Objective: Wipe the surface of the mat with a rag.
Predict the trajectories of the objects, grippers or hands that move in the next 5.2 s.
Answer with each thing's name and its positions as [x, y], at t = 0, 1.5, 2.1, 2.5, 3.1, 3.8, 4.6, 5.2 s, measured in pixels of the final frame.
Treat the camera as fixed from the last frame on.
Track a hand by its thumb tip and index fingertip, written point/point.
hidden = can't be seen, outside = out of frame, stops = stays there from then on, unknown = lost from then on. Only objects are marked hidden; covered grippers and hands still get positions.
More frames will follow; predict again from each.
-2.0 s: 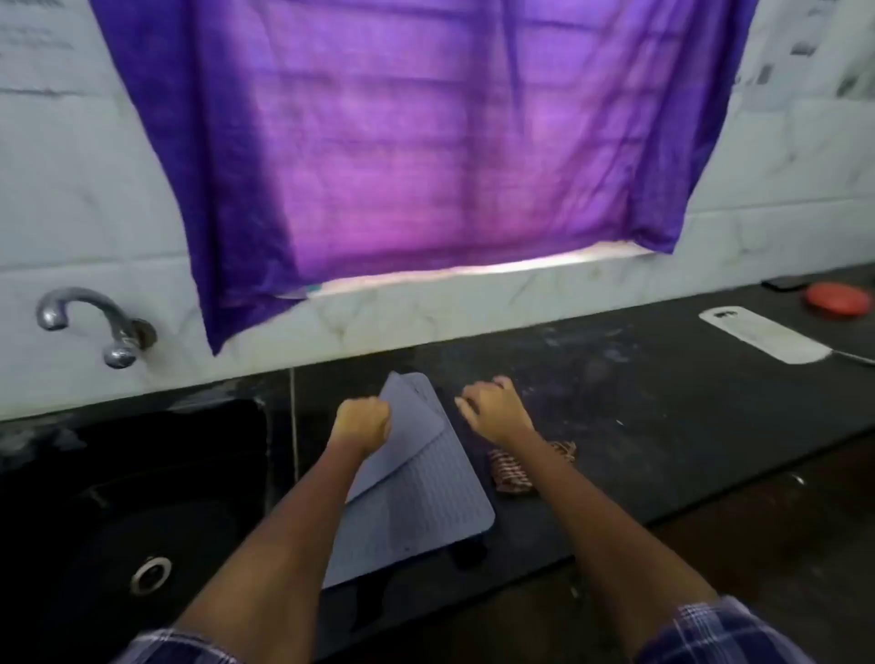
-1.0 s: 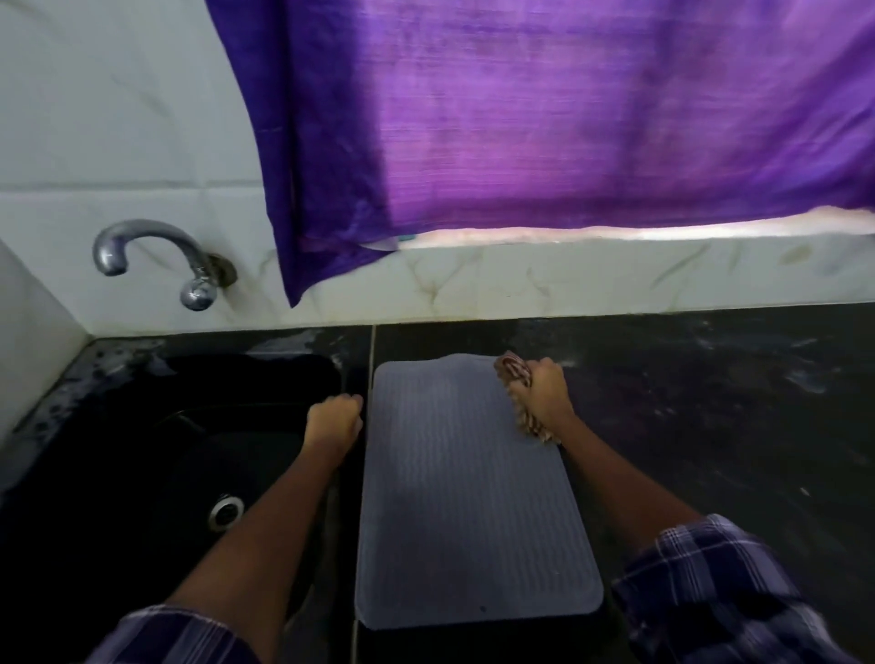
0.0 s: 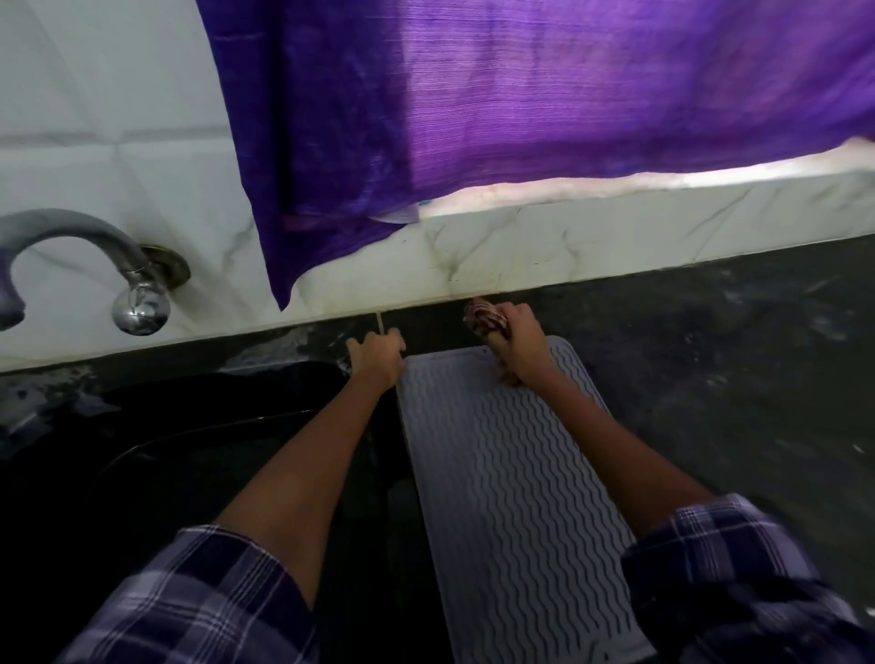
brown checkered rag: [494, 333] [442, 445] [464, 509] [457, 543] outside outside outside [475, 393]
left hand: [397, 355]/[398, 343] [397, 383]/[387, 332] [401, 389]/[402, 340] [413, 420]/[402, 396] [412, 443]/[405, 426] [436, 505]/[423, 478] [443, 556]/[433, 521] [419, 461]/[403, 399]
right hand: [491, 332]/[493, 313] [441, 445]/[424, 427] [459, 495]/[441, 488] [460, 534]/[447, 505] [491, 641]/[477, 616] [504, 632]/[485, 621] outside/[516, 654] [465, 375]/[459, 359]

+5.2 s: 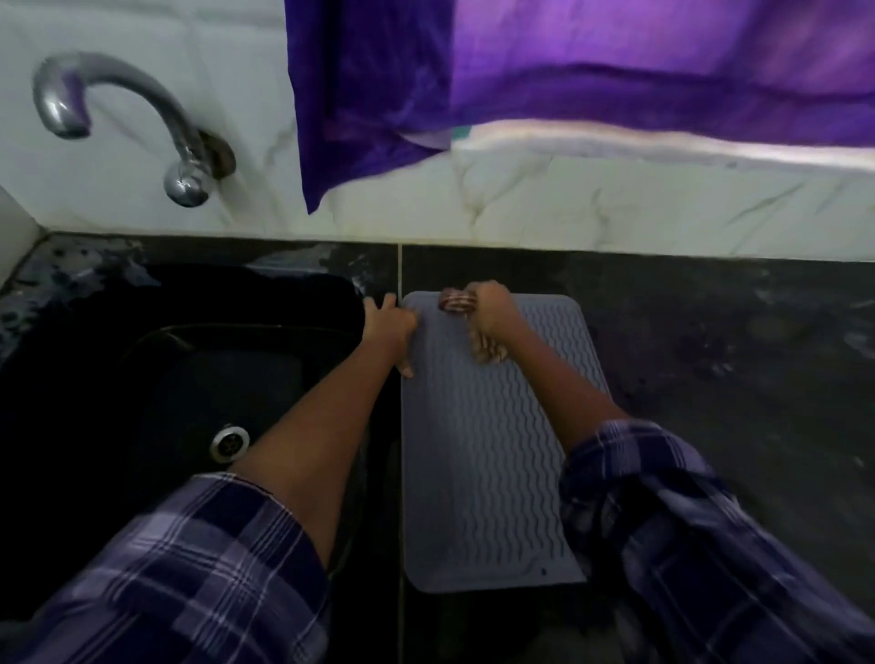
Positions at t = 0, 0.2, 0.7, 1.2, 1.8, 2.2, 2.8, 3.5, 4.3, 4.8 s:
brown checkered rag: [470, 318] [456, 302] [447, 306] [466, 336] [462, 336] [474, 441] [478, 442] [496, 478] [503, 496] [501, 496]
left hand: [407, 375]/[406, 321] [407, 368]/[403, 316] [407, 374]/[403, 320] [409, 370]/[407, 306] [407, 379]/[404, 329] [403, 388]/[402, 338] [413, 433]/[411, 381] [421, 482]/[415, 426] [419, 479]/[407, 429] [416, 474]/[413, 414]
right hand: [467, 308]/[466, 295] [453, 291]/[447, 285] [445, 303]/[440, 299] [453, 328]/[453, 321] [457, 331]/[455, 324] [460, 440]/[463, 432] [469, 447]/[463, 433] [485, 472]/[484, 464] [495, 495]/[486, 480] [489, 496]/[484, 481]

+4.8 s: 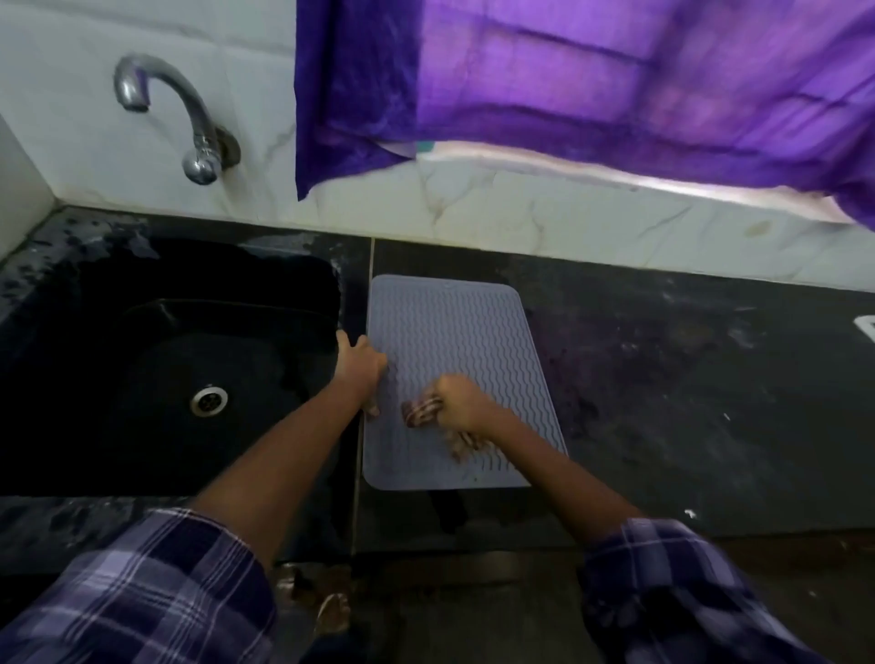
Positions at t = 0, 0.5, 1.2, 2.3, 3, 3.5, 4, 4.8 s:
brown checkered rag: [442, 419] [446, 332] [444, 322] [441, 320] [440, 314] [435, 333] [443, 345] [448, 412]
left hand: [375, 406]/[376, 363] [381, 318]/[379, 287] [382, 330]/[382, 281] [381, 329]/[381, 286] [395, 346]/[396, 310] [388, 372]/[389, 321] [384, 372]/[386, 319] [384, 412]/[389, 361]
right hand: [431, 415]/[429, 410] [431, 333]/[432, 319] [430, 314]/[432, 316] [424, 311]/[431, 312] [431, 310]/[434, 310] [419, 341]/[428, 329] [433, 342]/[432, 339] [438, 407]/[435, 404]

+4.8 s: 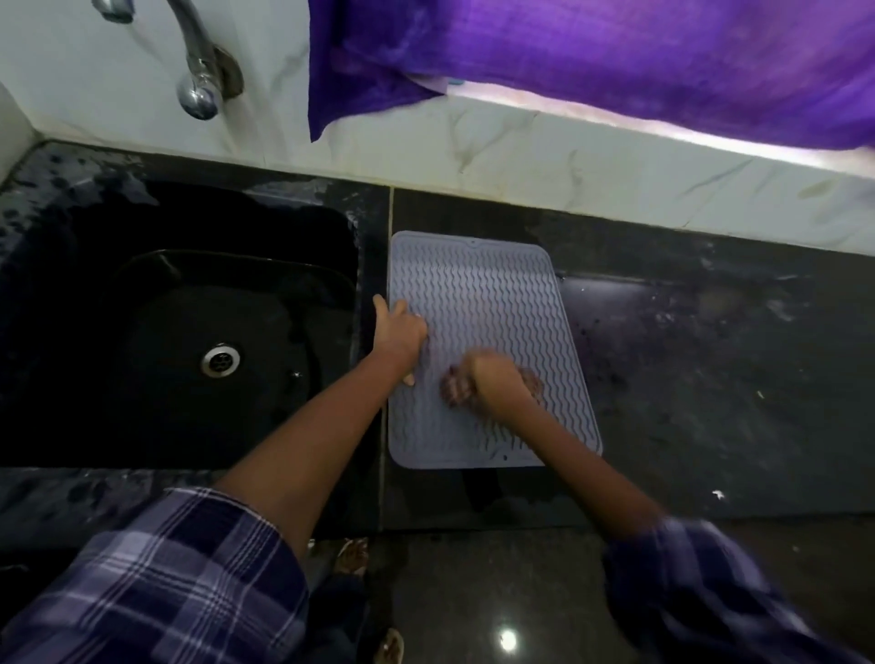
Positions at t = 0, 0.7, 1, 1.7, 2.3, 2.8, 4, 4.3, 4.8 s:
brown checkered rag: [476, 386] [493, 445] [483, 412] [504, 374] [517, 306] [506, 276] [530, 263] [532, 269] [462, 251]
left hand: [408, 383]/[412, 329] [407, 385]/[411, 331] [410, 407]/[408, 351] [502, 344]/[469, 340] [489, 293]/[485, 278] [504, 229]/[500, 236] [528, 249]/[520, 258] [434, 282]/[422, 264] [421, 300]/[420, 245]
right hand: [466, 381]/[461, 377] [479, 444]/[475, 448] [478, 399]/[470, 394] [495, 416]/[492, 371] [547, 290]/[530, 286] [553, 245]/[529, 249] [574, 245]/[504, 255] [532, 257]/[534, 253] [468, 247]/[459, 246]

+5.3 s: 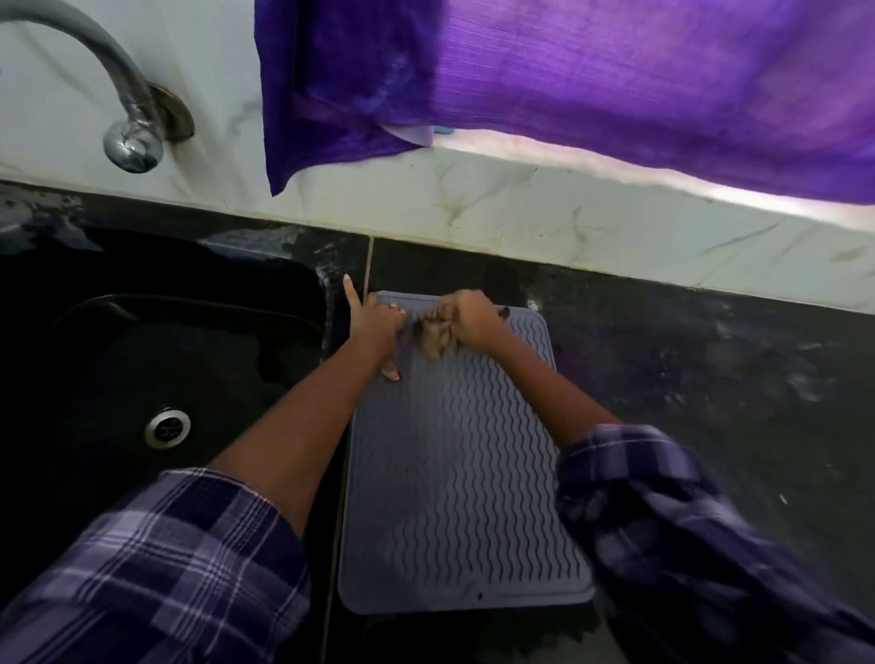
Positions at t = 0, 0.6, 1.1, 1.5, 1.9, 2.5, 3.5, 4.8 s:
brown checkered rag: [446, 330] [454, 360] [455, 377] [461, 421] [457, 556] [462, 509] [508, 376] [494, 385]
left hand: [397, 378]/[396, 314] [396, 379]/[397, 313] [397, 380]/[396, 315] [395, 377]/[390, 330] [404, 424]/[408, 381] [401, 507]/[403, 432] [422, 388]/[407, 342] [439, 374]/[423, 324]
right hand: [443, 323]/[443, 324] [440, 353]/[445, 341] [446, 369]/[442, 353] [468, 416]/[455, 413] [455, 550]/[461, 539] [461, 504]/[461, 495] [508, 373]/[514, 362] [489, 378]/[488, 374]

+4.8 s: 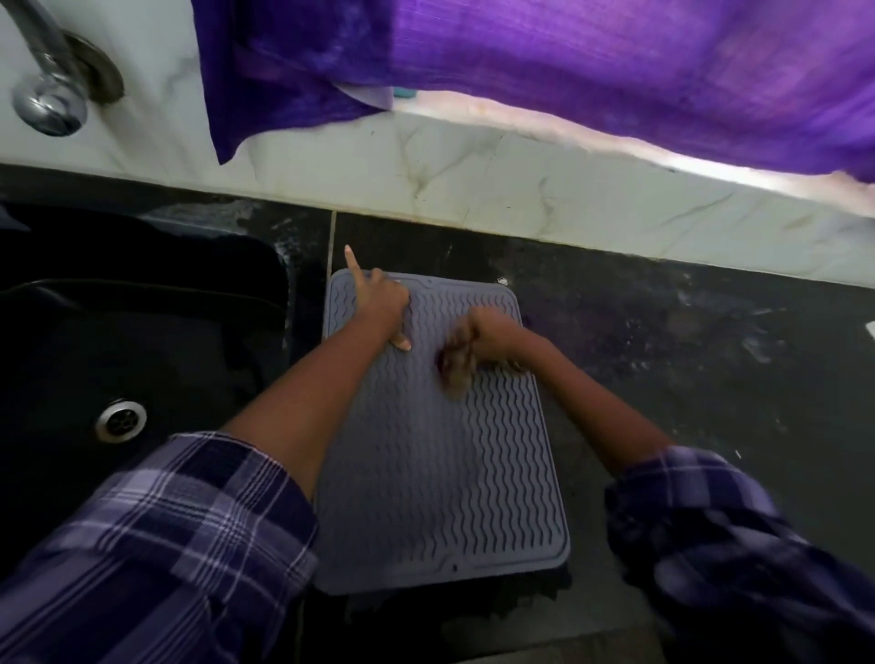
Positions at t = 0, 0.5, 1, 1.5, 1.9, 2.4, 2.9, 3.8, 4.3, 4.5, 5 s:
brown checkered rag: [465, 359] [492, 418] [466, 511] [468, 511] [456, 496] [495, 331] [482, 338] [489, 386] [479, 470] [470, 388] [493, 498]
left hand: [409, 350]/[391, 300] [400, 356]/[382, 343] [398, 398]/[397, 346] [394, 467]/[403, 383] [396, 464]/[402, 408] [422, 341]/[411, 305] [417, 346]/[403, 306] [422, 346]/[409, 309] [416, 351]/[401, 321] [428, 375]/[418, 335] [426, 433]/[414, 367]
right hand: [460, 352]/[459, 348] [485, 416]/[468, 414] [447, 516]/[469, 505] [456, 507]/[457, 488] [453, 485]/[447, 474] [502, 332]/[495, 325] [470, 335]/[476, 329] [491, 377]/[479, 371] [500, 472]/[491, 469] [487, 391]/[479, 393] [498, 489]/[495, 490]

